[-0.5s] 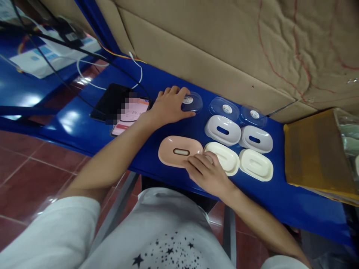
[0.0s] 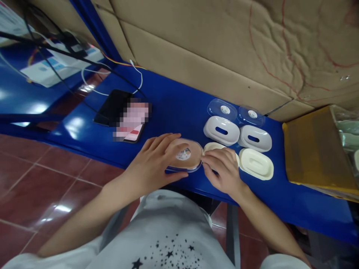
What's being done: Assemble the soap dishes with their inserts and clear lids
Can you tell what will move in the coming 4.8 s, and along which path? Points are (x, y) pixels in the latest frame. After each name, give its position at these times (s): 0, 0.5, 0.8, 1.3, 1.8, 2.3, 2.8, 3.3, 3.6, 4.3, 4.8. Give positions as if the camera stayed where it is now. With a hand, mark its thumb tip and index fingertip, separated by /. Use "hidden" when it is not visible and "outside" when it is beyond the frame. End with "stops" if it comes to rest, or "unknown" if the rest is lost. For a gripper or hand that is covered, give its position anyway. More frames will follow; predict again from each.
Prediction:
clear oval lid: (183, 155) (184, 152) (184, 152) (184, 151) (184, 153) (185, 153) (184, 150) (184, 149) (185, 149) (180, 148) (181, 148)
left hand: (184, 170)/(187, 146) (188, 168)/(189, 145) (187, 168)/(190, 144) (187, 167)/(189, 143) (187, 169)/(189, 145) (185, 169)/(191, 147) (184, 166)/(190, 147) (186, 163)/(191, 146) (183, 163)/(190, 146) (171, 163)/(179, 147) (174, 168)/(172, 143)
right hand: (206, 163)/(200, 161) (200, 163)/(194, 151) (195, 168)/(191, 150) (195, 167)/(190, 148) (194, 169)/(190, 148) (194, 168)/(189, 151) (195, 164)/(189, 149) (196, 163)/(191, 147) (198, 162)/(193, 147) (198, 163)/(187, 150) (197, 163)/(188, 150)

